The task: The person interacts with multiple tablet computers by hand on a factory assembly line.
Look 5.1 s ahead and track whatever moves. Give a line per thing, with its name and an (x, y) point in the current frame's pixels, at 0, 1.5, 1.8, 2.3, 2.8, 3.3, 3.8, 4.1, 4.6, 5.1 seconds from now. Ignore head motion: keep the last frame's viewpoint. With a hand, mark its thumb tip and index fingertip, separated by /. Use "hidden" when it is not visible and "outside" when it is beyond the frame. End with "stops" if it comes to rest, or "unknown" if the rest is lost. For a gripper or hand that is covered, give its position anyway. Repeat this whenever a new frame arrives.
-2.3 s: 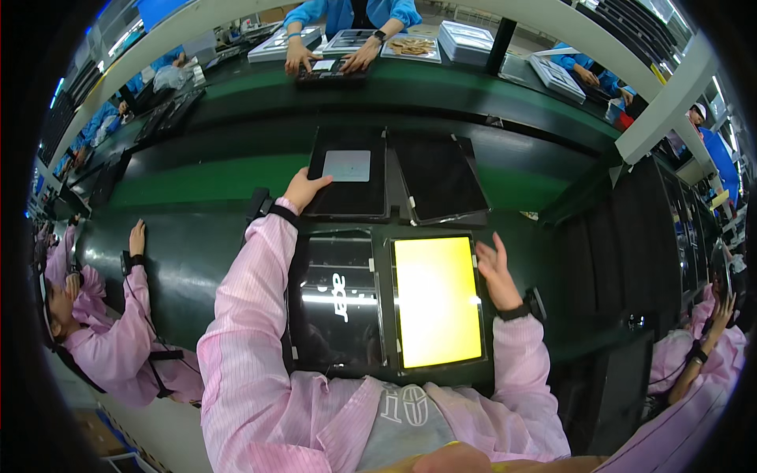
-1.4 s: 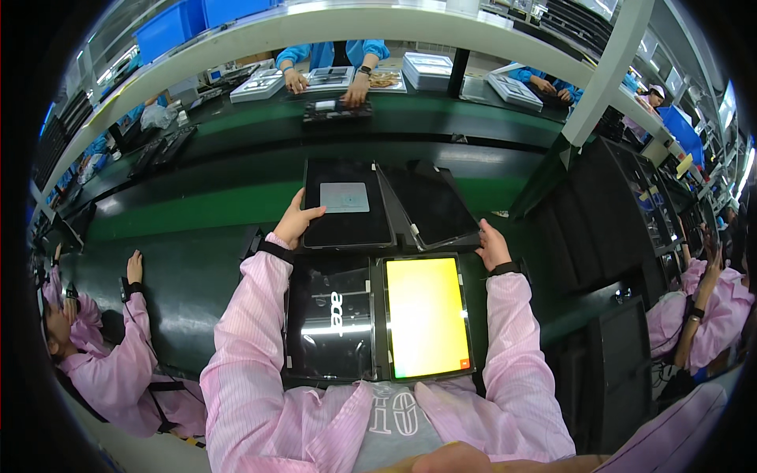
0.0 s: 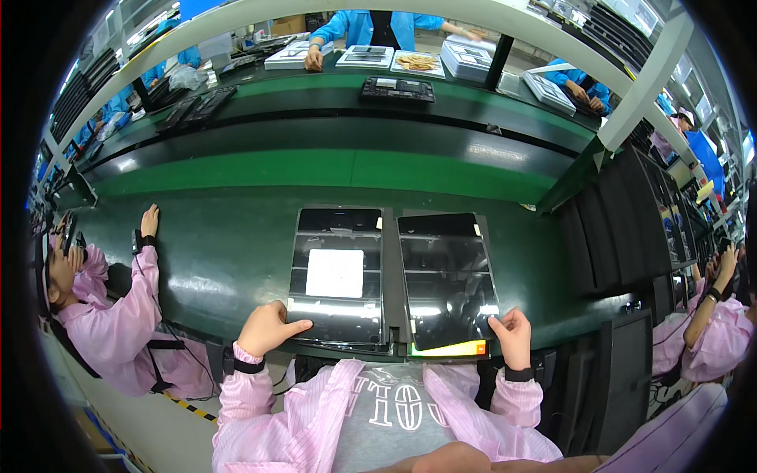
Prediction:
black tablet with protective film: (337, 277) (340, 271) (338, 266) (329, 258) (331, 236) (329, 230) (338, 261) stops
black tablet with protective film: (448, 279) (442, 283) (449, 277) (479, 243) (486, 245) (474, 255) (448, 274) stops
left hand: (308, 326)/(281, 323) (381, 207)/(378, 195) (314, 226)/(295, 217) (285, 214)/(282, 203) (257, 217)/(266, 187) (290, 233)/(309, 212) (324, 284)/(303, 221) (325, 285)/(313, 227) (302, 272)/(286, 236) (306, 313)/(294, 259)
right hand: (491, 321)/(501, 324) (460, 260)/(481, 224) (473, 259)/(489, 237) (516, 247)/(538, 208) (553, 245)/(538, 230) (535, 233)/(516, 226) (427, 315)/(454, 247) (428, 318)/(450, 250) (457, 298)/(490, 251) (482, 279)/(497, 247)

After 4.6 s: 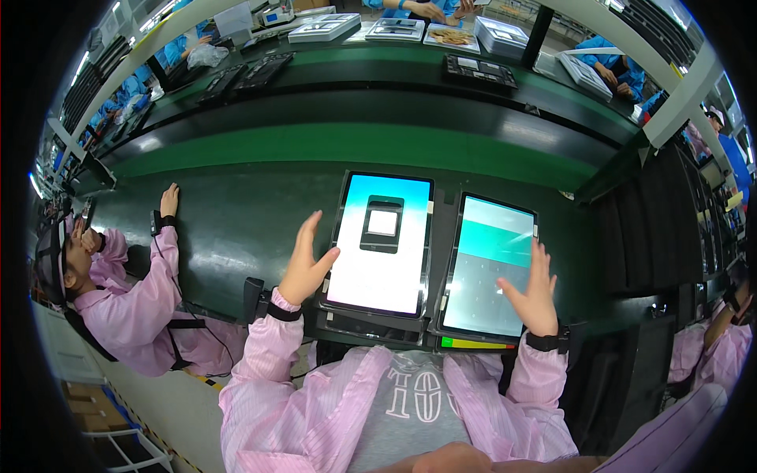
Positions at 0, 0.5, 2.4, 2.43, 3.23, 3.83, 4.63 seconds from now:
left hand: (335, 252)/(318, 214) (338, 295)/(327, 238) (366, 244)/(396, 212) (356, 246)/(386, 215) (353, 238)/(378, 211) (370, 232)/(397, 216) (323, 222)/(327, 188)
right hand: (495, 287)/(531, 240) (520, 269)/(537, 237) (490, 292)/(508, 252) (486, 297)/(503, 255) (489, 287)/(512, 242) (488, 280)/(514, 241) (484, 266)/(503, 222)

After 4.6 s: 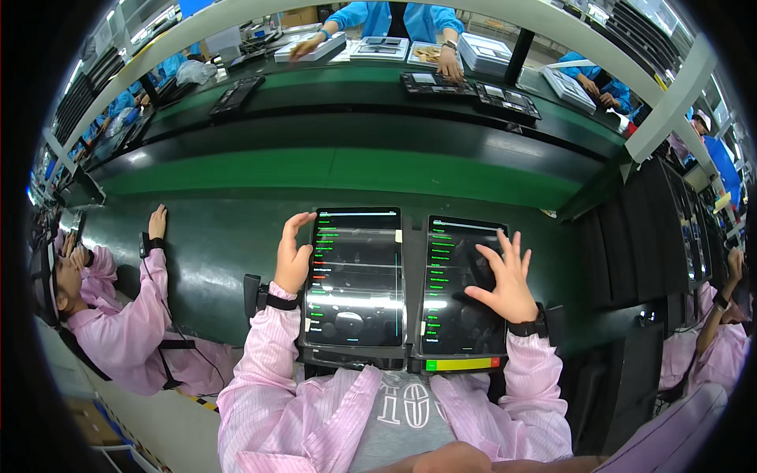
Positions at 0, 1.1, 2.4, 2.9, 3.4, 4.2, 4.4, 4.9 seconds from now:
left hand: (307, 250)/(310, 216) (306, 249)/(306, 216) (316, 267)/(309, 220) (313, 315)/(302, 260) (312, 297)/(301, 252) (313, 321)/(303, 267) (312, 323)/(302, 270) (317, 265)/(308, 221)
right hand: (466, 290)/(484, 246) (451, 273)/(463, 224) (443, 286)/(456, 233) unknown

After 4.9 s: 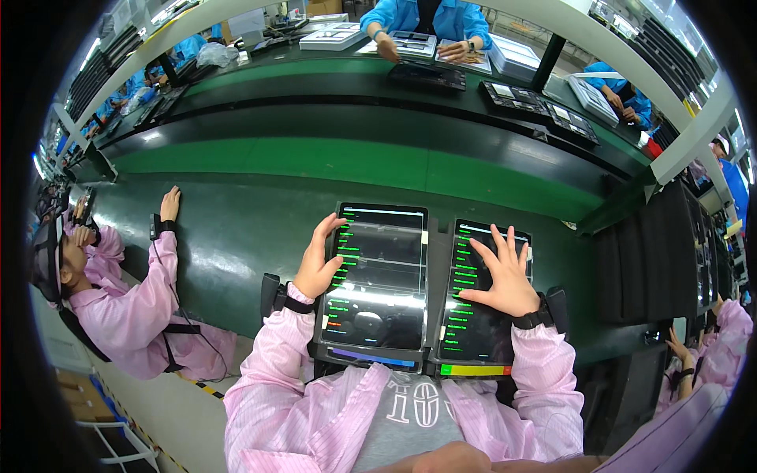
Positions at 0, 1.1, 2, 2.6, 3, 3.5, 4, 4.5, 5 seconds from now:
black tablet with protective film: (376, 274) (376, 274) (376, 274) (377, 274) (278, 258) (184, 235) (123, 253) stops
black tablet with protective film: (483, 292) (483, 292) (483, 292) (489, 292) (373, 258) (243, 238) (148, 271) stops
black foam tray: (436, 285) (436, 285) (436, 285) (436, 284) (325, 260) (212, 237) (134, 260) stops
black tablet with protective film: (371, 359) (371, 359) (371, 359) (371, 359) (371, 359) (371, 359) (371, 359) (371, 359) (372, 294)
left hand: (339, 259)/(333, 213) (332, 315)/(326, 261) (334, 283)/(324, 234) (315, 296)/(317, 257) (227, 260)/(248, 240) (288, 345)/(292, 347) (309, 293)/(295, 271) (361, 260)/(340, 228) (356, 224)/(356, 220)
right hand: (462, 298)/(475, 242) (457, 335)/(473, 267) (461, 315)/(475, 258) (529, 291)/(530, 298) (469, 222)/(448, 224) (324, 202)/(320, 206) (452, 285)/(465, 243) (508, 324)/(518, 301) (500, 314)/(512, 293)

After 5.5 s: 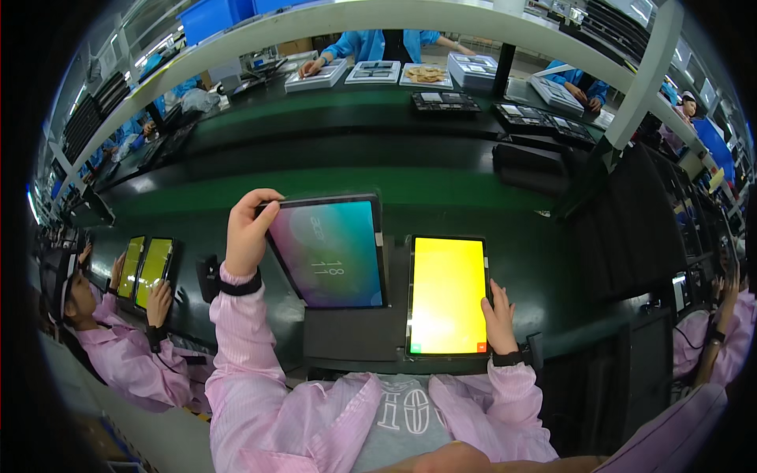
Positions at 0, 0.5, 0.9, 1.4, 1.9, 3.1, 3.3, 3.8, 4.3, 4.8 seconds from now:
black tablet with protective film: (331, 255) (319, 269) (320, 264) (317, 263) (336, 277) (357, 289) stops
left hand: (273, 204)/(279, 199) (231, 234)/(263, 227) (235, 232)/(261, 225) (233, 231)/(254, 224) (273, 213)/(293, 213) (348, 289)/(355, 265) (350, 281)/(362, 258) (309, 320)/(323, 316) (308, 333)/(319, 331) (318, 314)/(335, 308)
right hand: (478, 302)/(490, 282) (475, 307)/(495, 283) (421, 345)/(442, 292) (439, 307)/(451, 265) (444, 290)/(457, 251) (395, 304)/(392, 264) (393, 303)/(390, 260) (391, 323)/(379, 282) (395, 320)/(384, 279) (394, 311)/(387, 270)

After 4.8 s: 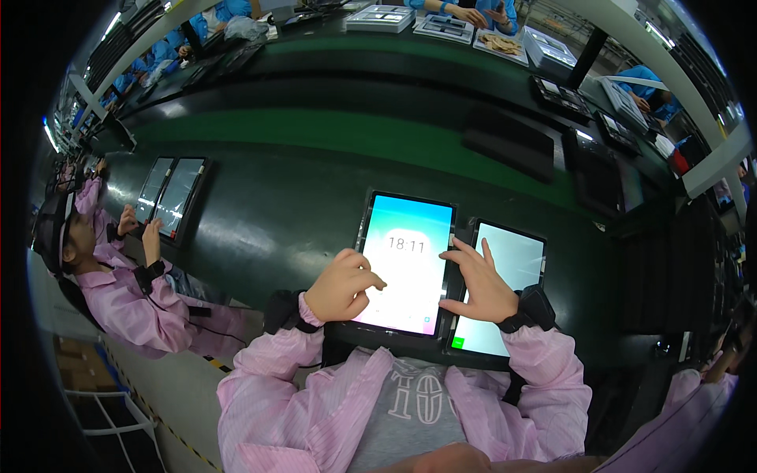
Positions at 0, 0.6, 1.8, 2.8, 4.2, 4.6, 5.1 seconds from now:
left hand: (358, 290)/(380, 287) (388, 261)/(412, 245) (370, 249)/(389, 244) (352, 238)/(361, 210) (357, 231)/(359, 196) (358, 230)/(361, 195) (348, 273)/(342, 229)
right hand: (443, 303)/(446, 256) (440, 293)/(445, 245) (432, 291)/(440, 242) (539, 256)/(555, 232) (537, 258)/(547, 233) (535, 258)/(546, 233) (481, 255)/(495, 214)

